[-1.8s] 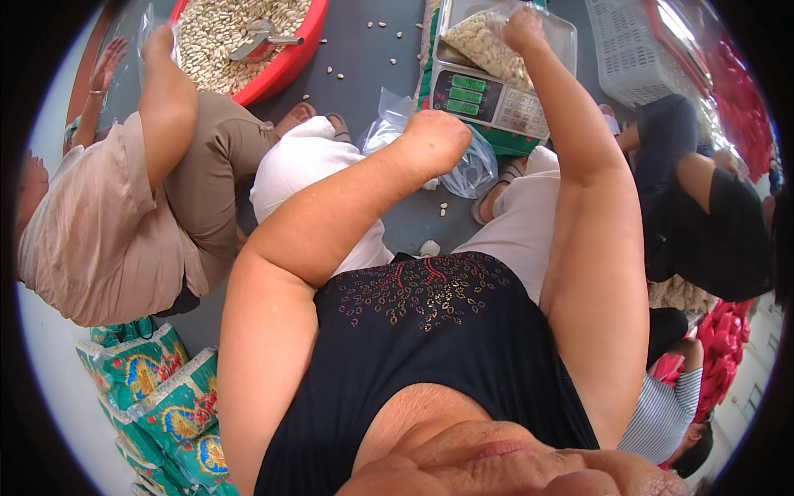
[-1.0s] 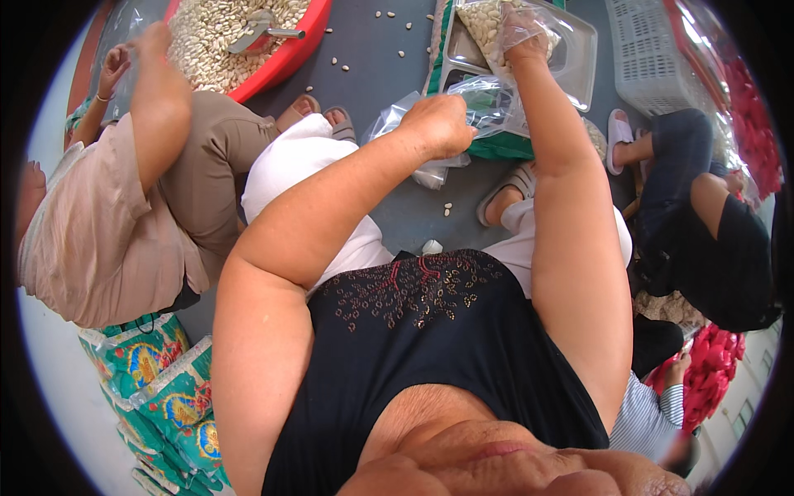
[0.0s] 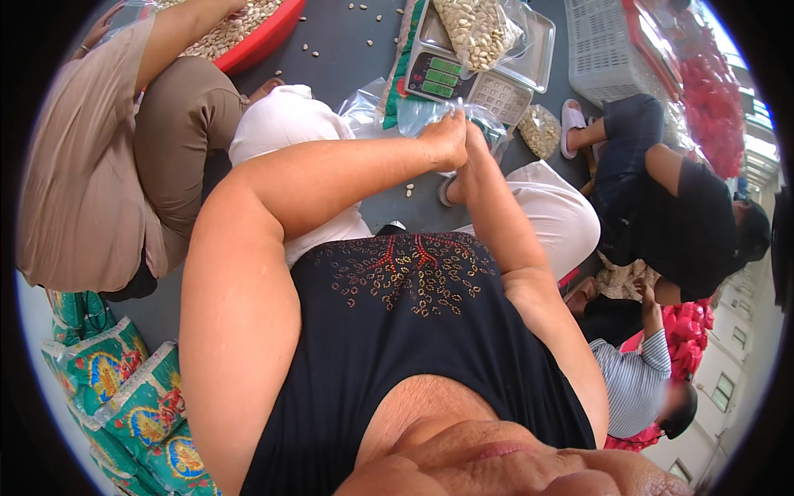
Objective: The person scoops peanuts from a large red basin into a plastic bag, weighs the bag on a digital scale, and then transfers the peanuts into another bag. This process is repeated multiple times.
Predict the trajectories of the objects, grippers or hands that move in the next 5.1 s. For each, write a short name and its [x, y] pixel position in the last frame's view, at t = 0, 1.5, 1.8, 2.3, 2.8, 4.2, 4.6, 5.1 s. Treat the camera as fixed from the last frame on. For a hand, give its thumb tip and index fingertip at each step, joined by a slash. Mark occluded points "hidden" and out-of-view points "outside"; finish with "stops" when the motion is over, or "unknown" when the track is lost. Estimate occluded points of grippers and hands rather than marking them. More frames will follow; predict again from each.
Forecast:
clear plastic bag with a few peanuts: [428, 119] [454, 118] [449, 116] [442, 114] [440, 108] [462, 134] [456, 132] [453, 129]
clear bag filled with peanuts: [476, 30] [476, 30] [476, 30] [475, 28] [469, 29] [479, 31] [550, 59] [579, 95]
left hand: [459, 151]/[455, 112] [457, 134]/[446, 106] [461, 138]/[452, 109] [456, 135]/[447, 109] [457, 130]/[449, 110] [460, 135]/[449, 111] [448, 131]/[446, 110] [438, 137]/[437, 111]
right hand: [448, 112]/[438, 116] [476, 93]/[473, 99] [449, 118]/[445, 114] [485, 38]/[489, 30] [485, 30]/[489, 31] [489, 33]/[505, 40] [601, 44]/[594, 48] [597, 97]/[604, 102]

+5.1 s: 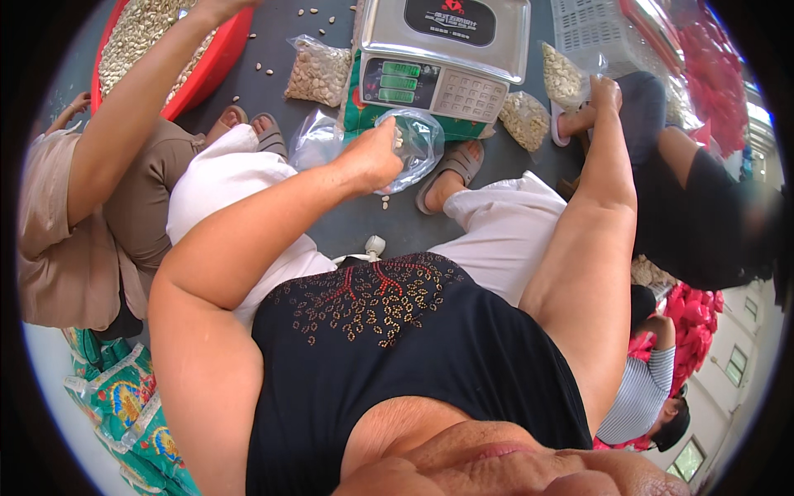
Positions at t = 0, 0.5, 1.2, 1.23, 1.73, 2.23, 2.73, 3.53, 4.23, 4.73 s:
clear plastic bag with a few peanuts: [409, 146] [390, 142] [332, 178] [331, 177] [376, 210] [378, 191] [383, 180] [391, 165] [400, 150] [403, 156]
clear bag filled with peanuts: [566, 77] [528, 90] hidden hidden hidden hidden hidden hidden hidden hidden
clear bag filled with peanuts: [318, 72] [318, 72] [307, 78] [306, 76] [316, 16] [436, 16] stops
left hand: [390, 160]/[391, 126] [392, 177]/[396, 137] [367, 225]/[376, 215] [367, 224]/[376, 213] [377, 194]/[383, 186] [375, 179]/[380, 173] [366, 173]/[370, 168] [371, 159]/[376, 155] [393, 142]/[396, 137] [399, 142]/[408, 132]
right hand: [587, 76]/[596, 81] [551, 28]/[560, 30] [317, 60]/[331, 58] [315, 57]/[330, 55] outside outside outside [454, 6]/outside outside [397, 143]/[395, 133]

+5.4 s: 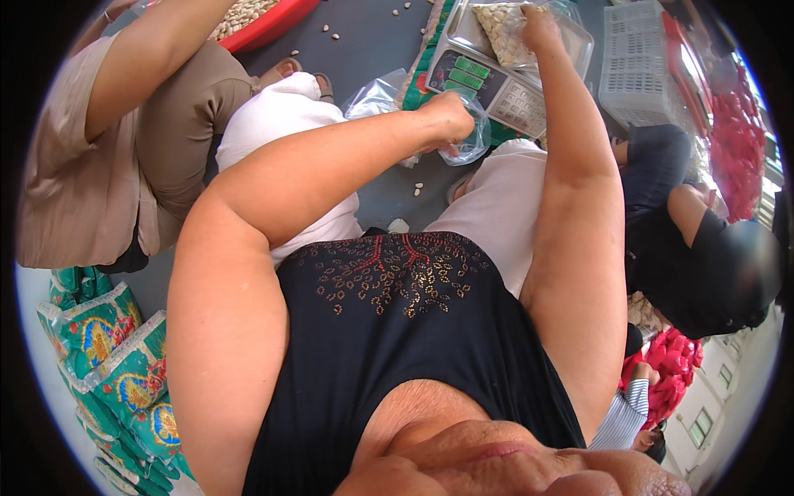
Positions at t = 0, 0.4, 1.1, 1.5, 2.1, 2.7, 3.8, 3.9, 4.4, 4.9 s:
clear plastic bag with a few peanuts: [459, 139] [458, 139] [459, 139] [462, 137] [457, 135] [456, 132] [379, 144] [384, 142] [435, 184] [430, 186]
clear bag filled with peanuts: [506, 33] [517, 36] [516, 31] [508, 31] [606, 80] [564, 141] hidden hidden hidden hidden
clear bag filled with peanuts: hidden hidden hidden hidden outside outside [366, 40] [360, 40] outside [508, 23]
left hand: [460, 128]/[460, 133] [460, 127]/[461, 132] [465, 128]/[464, 129] [457, 129]/[458, 126] [458, 129]/[459, 108] [441, 143]/[436, 112] [415, 196]/[425, 191] [416, 193]/[425, 188] [437, 171]/[445, 164] [433, 173]/[438, 164]
right hand: [520, 23]/[523, 12] [539, 25]/[537, 24] [503, 74]/[500, 63] [521, 24]/[547, 34] [643, 75]/[651, 74] [581, 105]/[582, 104] [394, 32]/[401, 31] [381, 25]/[392, 25] outside [558, 16]/[570, 30]

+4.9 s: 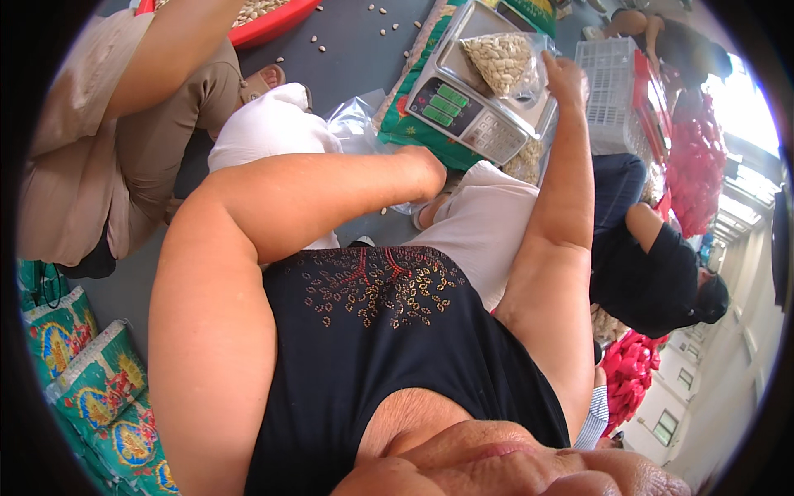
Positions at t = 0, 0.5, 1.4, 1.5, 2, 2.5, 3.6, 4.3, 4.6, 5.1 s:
clear plastic bag with a few peanuts: [407, 206] [419, 190] [422, 184] [424, 185] [423, 188] [422, 189] [419, 175] [425, 182] [420, 186] [404, 154]
clear bag filled with peanuts: [502, 62] [513, 70] [501, 66] [505, 68] [520, 76] [519, 77] [575, 173] [520, 200] stops
left hand: [411, 194]/[415, 185] [408, 181]/[413, 176] [414, 174]/[416, 169] [415, 172]/[417, 168] [415, 172]/[417, 167] [411, 173]/[413, 169] [400, 169]/[410, 161] [407, 181]/[413, 172] [415, 177]/[414, 174] [411, 131]/[412, 128]
right hand: [541, 54]/[548, 67] [545, 52]/[552, 56] [526, 62]/[528, 64] [538, 62]/[539, 63] [567, 59]/[563, 53] [545, 43]/[552, 57] [584, 178]/[583, 182] [543, 182]/[545, 182] [553, 118]/[553, 111] [426, 197]/[430, 195]

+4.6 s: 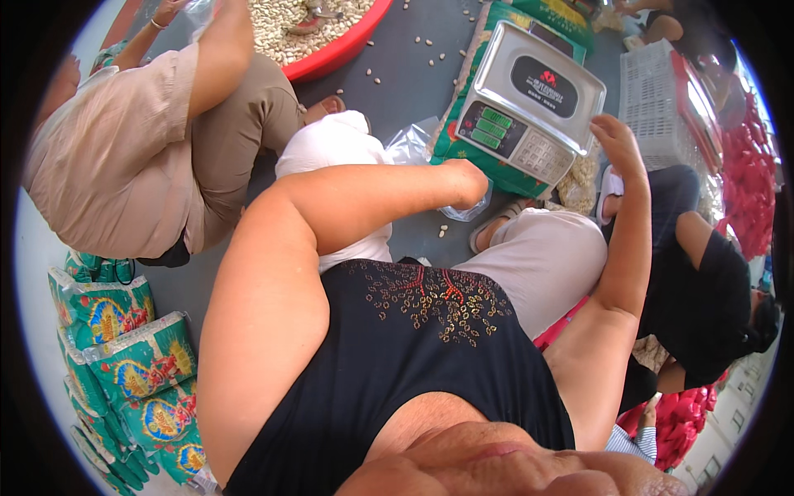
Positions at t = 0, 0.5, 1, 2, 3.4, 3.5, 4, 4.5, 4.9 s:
clear plastic bag with a few peanuts: [466, 203] [450, 173] [463, 170] [447, 172] [450, 182] [453, 182] [451, 183] [454, 181] [460, 181]
left hand: [461, 195]/[462, 192] [455, 150]/[456, 148] [464, 153]/[460, 150] [446, 148]/[448, 146] [444, 162]/[450, 161] [444, 162]/[460, 155] [445, 159]/[467, 146] [443, 155]/[468, 143] [446, 152]/[473, 139]
right hand: [593, 130]/[593, 124] [477, 218]/[482, 216] [442, 235]/[438, 231] [489, 194]/[490, 196] [525, 161]/[527, 143] [521, 165]/[522, 147] [515, 167]/[517, 156] [512, 167]/[513, 157] [507, 160]/[510, 149]

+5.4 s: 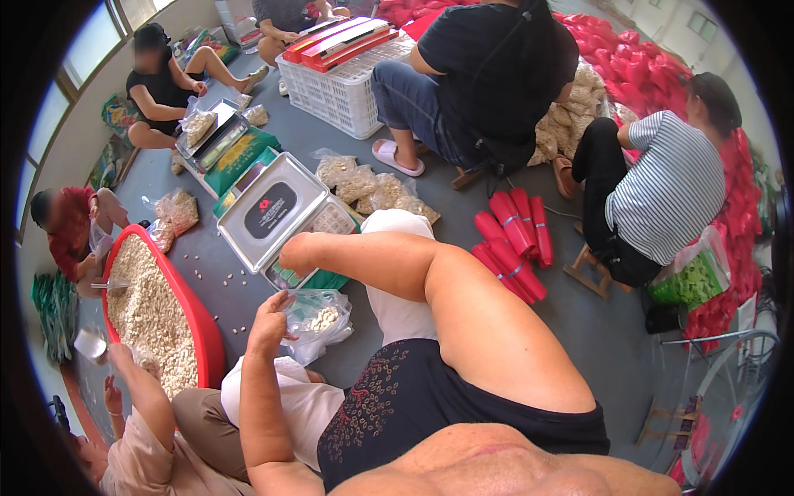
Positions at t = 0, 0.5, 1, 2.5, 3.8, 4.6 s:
clear plastic bag with a few peanuts: [320, 319] [316, 303] [329, 311] [310, 288] [277, 323] [314, 309]
clear bag filled with peanuts: hidden [228, 236] [228, 236] [228, 236] [251, 216] [258, 214]
left hand: [284, 321]/[286, 291] [296, 303]/[288, 280] [309, 312]/[305, 290] [288, 295]/[283, 275] [280, 289]/[271, 278] [297, 295]/[289, 281]
right hand: [303, 275]/[298, 267] [309, 278]/[304, 271] [313, 265]/[303, 257] [309, 307]/[308, 308] [234, 190]/[241, 188] [246, 192]/[252, 184]

